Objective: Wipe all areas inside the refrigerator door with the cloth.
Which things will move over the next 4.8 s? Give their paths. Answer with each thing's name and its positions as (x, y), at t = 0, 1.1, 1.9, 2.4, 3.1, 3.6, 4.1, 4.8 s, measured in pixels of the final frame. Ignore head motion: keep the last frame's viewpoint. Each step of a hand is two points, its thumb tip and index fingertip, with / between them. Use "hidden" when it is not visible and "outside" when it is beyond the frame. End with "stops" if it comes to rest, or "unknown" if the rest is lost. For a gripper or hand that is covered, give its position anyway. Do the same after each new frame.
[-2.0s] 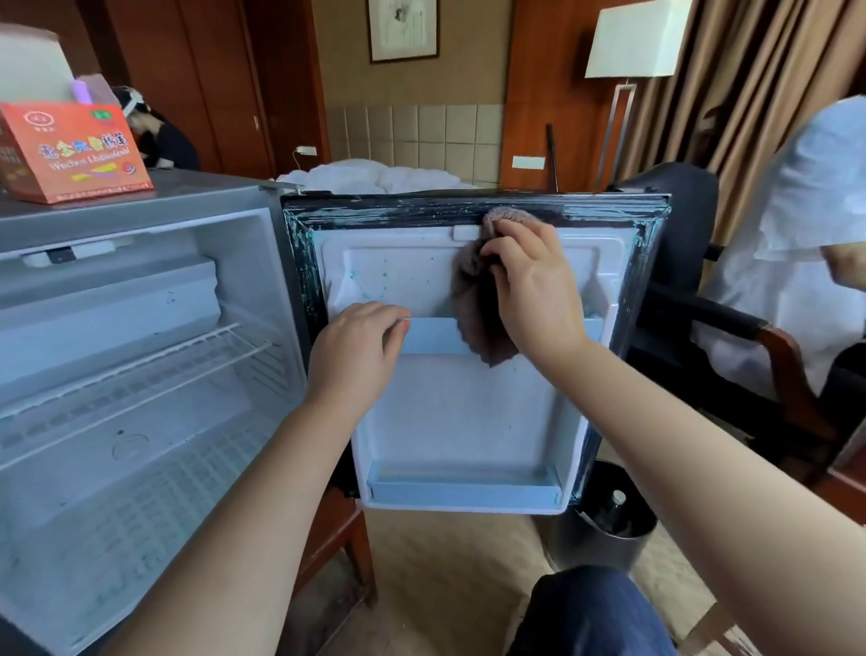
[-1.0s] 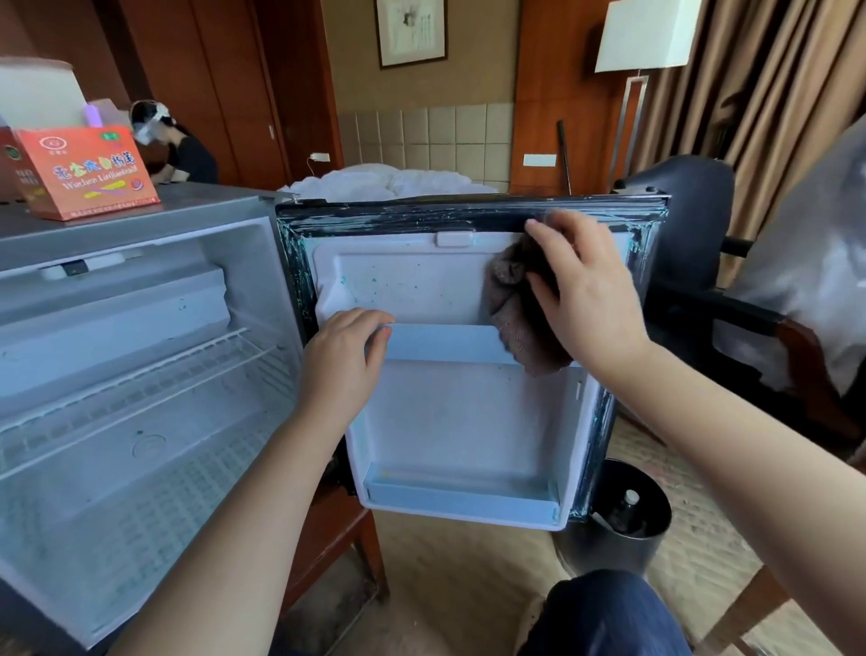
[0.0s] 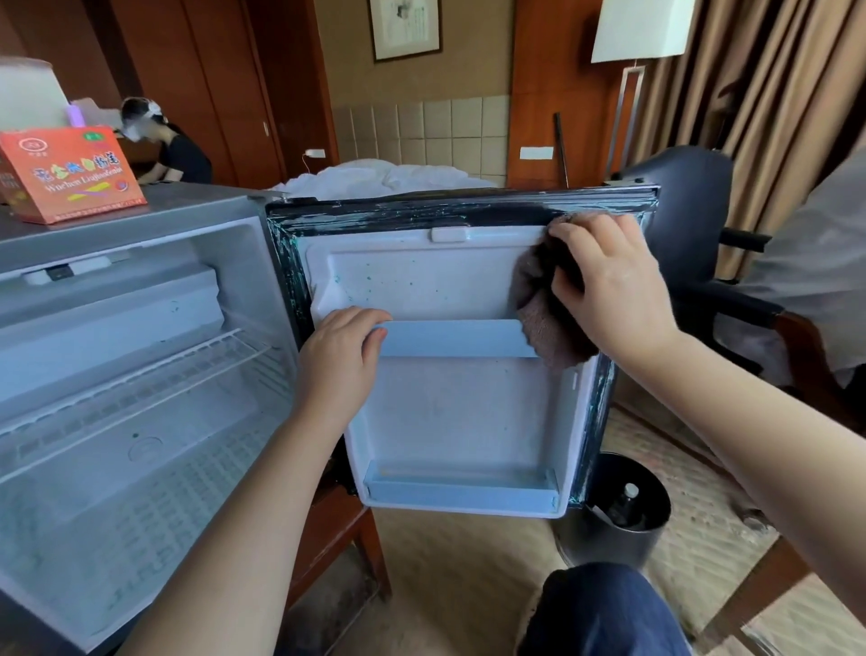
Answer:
gray-brown cleaning cloth: (547, 298) (521, 306) (501, 291) (464, 310) (458, 314) (520, 304) (495, 303) (449, 295)
right hand: (569, 264)/(565, 225) (539, 279)/(539, 226) (520, 267)/(505, 236) (486, 280)/(480, 244) (481, 293)/(476, 245) (540, 280)/(520, 233) (508, 270)/(492, 238) (450, 252)/(436, 226)

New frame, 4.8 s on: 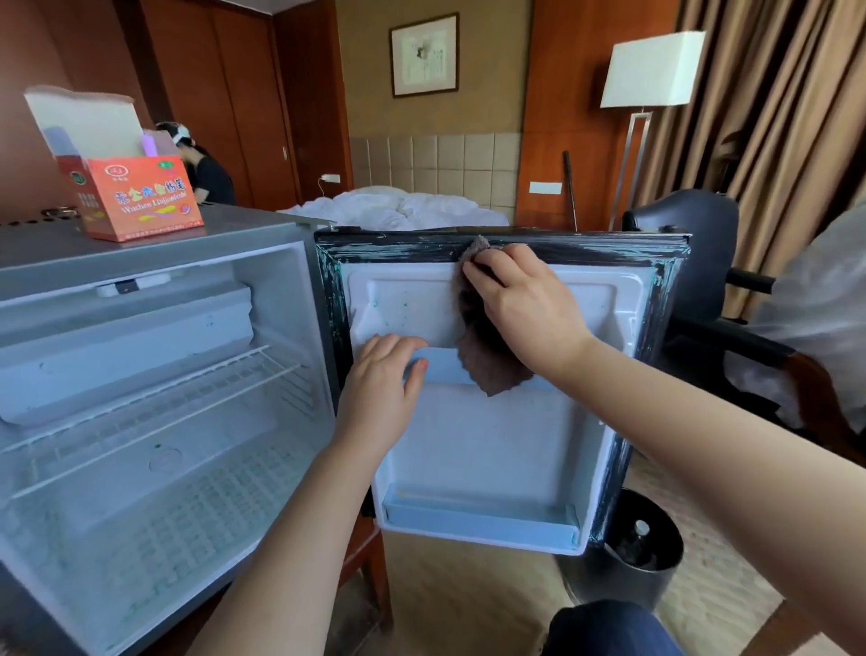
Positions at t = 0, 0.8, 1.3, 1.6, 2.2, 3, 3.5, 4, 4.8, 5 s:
gray-brown cleaning cloth: (484, 325) (448, 319) (386, 357) (385, 334) (393, 323) (364, 360) (410, 442) (419, 289) (432, 312) (441, 320)
mini refrigerator door with blue shelves: (492, 385) (478, 357) (488, 355) (488, 355) (501, 358) (498, 364) (498, 364) (498, 364) (491, 356) (492, 359)
left hand: (418, 358)/(417, 349) (415, 361)/(431, 340) (376, 320)/(369, 297) (368, 320)/(362, 320) (373, 267)/(368, 274) (350, 306)/(346, 311) (310, 363)/(303, 370) (360, 330)/(365, 325) (374, 319)/(360, 343) (379, 318)/(360, 348)
right hand: (489, 284)/(475, 260) (442, 282)/(429, 266) (384, 312)/(376, 301) (405, 324)/(402, 303) (418, 336)/(423, 339) (403, 373)/(403, 354) (416, 374)/(416, 381) (453, 253)/(454, 248) (387, 321)/(379, 301) (392, 329)/(386, 330)

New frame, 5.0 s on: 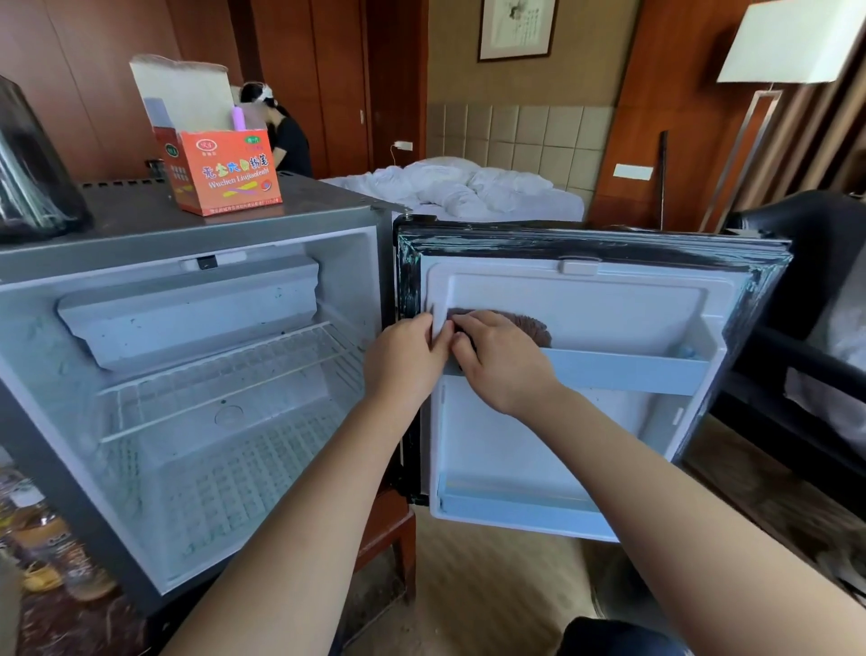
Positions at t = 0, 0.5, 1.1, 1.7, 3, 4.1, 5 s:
gray-brown cleaning cloth: (511, 329) (516, 331) (523, 327) (527, 328) (547, 347) (568, 353) (599, 372)
left hand: (445, 318)/(423, 349) (447, 320)/(426, 350) (445, 322)/(424, 353) (446, 321)/(424, 353) (444, 320)/(422, 351) (493, 351)/(489, 364) (483, 355)/(479, 364)
right hand: (458, 332)/(450, 330) (465, 329)/(453, 319) (463, 325)/(456, 317) (474, 321)/(466, 316) (502, 336)/(531, 365) (536, 342)/(560, 362) (569, 361)/(605, 378)

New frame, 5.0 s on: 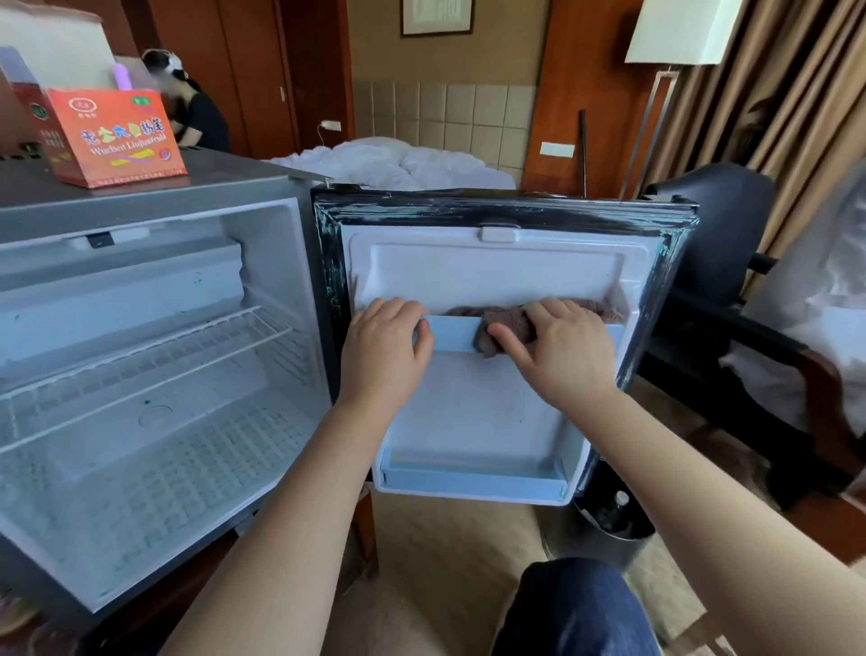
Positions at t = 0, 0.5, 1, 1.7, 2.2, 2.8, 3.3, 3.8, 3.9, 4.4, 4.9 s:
gray-brown cleaning cloth: (525, 326) (569, 321) (581, 317) (542, 305) (580, 310) (506, 316) (447, 321) (493, 306) (485, 300) (534, 310) (390, 301)
left hand: (416, 319)/(413, 330) (418, 321)/(415, 323) (531, 302)/(542, 295) (554, 257)/(545, 267) (605, 286)/(600, 274) (576, 307)/(575, 321) (451, 305)/(427, 329) (497, 270)/(510, 278) (490, 258)/(506, 257) (390, 312)/(392, 316) (356, 328)/(370, 313)
right hand: (497, 318)/(531, 332) (522, 308)/(559, 339) (545, 346)/(549, 318) (566, 349)/(567, 338) (569, 366)/(575, 348) (589, 359)/(564, 319) (586, 366)/(563, 329) (517, 310)/(514, 275) (495, 300)/(496, 271) (521, 326)/(527, 310) (383, 296)/(383, 289)

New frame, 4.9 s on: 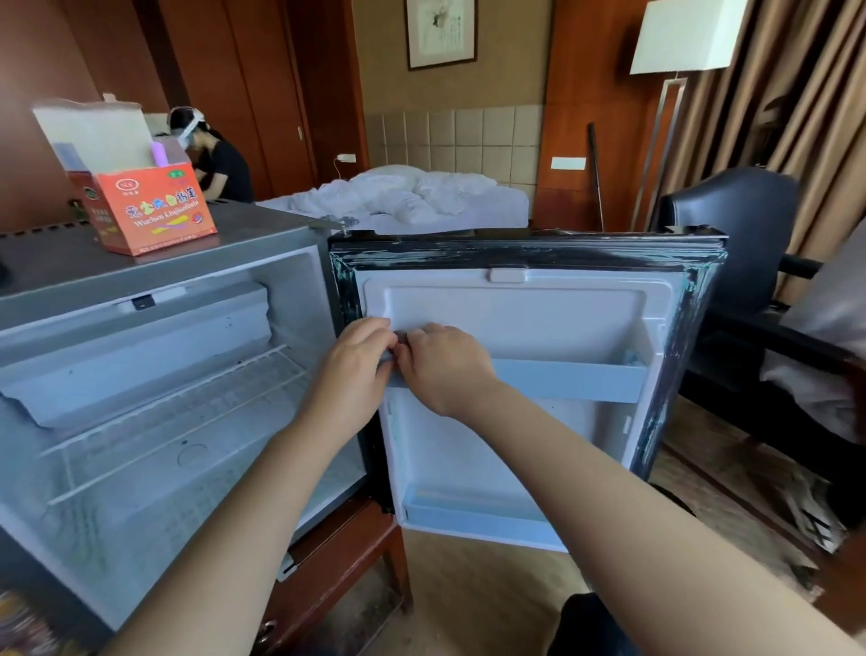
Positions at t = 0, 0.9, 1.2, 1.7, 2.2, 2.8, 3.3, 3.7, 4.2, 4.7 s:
gray-brown cleaning cloth: (409, 339) (404, 346) (435, 352) (552, 348) (518, 345) (556, 362) (402, 367) (550, 368) (409, 365) (464, 448)
left hand: (377, 367)/(390, 352) (365, 350)/(390, 317) (398, 355)/(416, 332) (454, 379)/(465, 344) (449, 383)/(460, 349) (413, 366)/(429, 335) (357, 384)/(392, 338) (378, 391)/(395, 346) (380, 392)/(396, 344) (379, 472)/(382, 440)
right hand: (402, 336)/(402, 328) (399, 342)/(406, 339) (450, 373)/(451, 349) (570, 365)/(557, 335) (531, 350)/(517, 329) (552, 366)/(557, 333) (409, 386)/(424, 363) (550, 363)/(570, 358) (413, 374)/(430, 364) (479, 451)/(462, 443)

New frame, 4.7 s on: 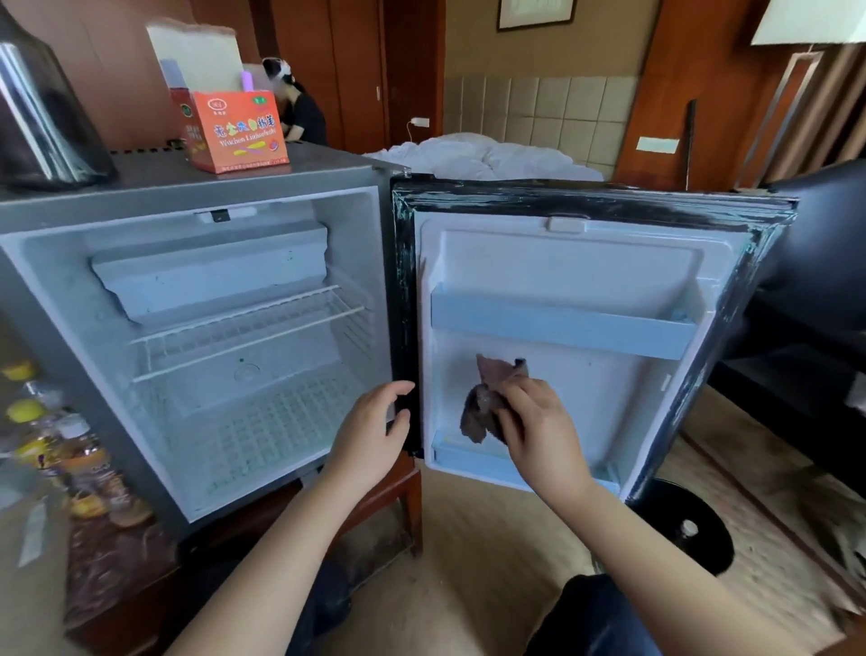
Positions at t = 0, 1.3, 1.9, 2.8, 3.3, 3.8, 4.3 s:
gray-brown cleaning cloth: (490, 398) (452, 356) (442, 380) (436, 375) (433, 390) (436, 364) (438, 367)
left hand: (406, 406)/(413, 379) (422, 336)/(435, 288) stops
right hand: (504, 403)/(488, 393) (447, 341)/(458, 327) (439, 379)/(451, 358) (444, 370)/(443, 353) (439, 388)/(434, 371) (437, 360)/(433, 341) (441, 359)/(435, 337)

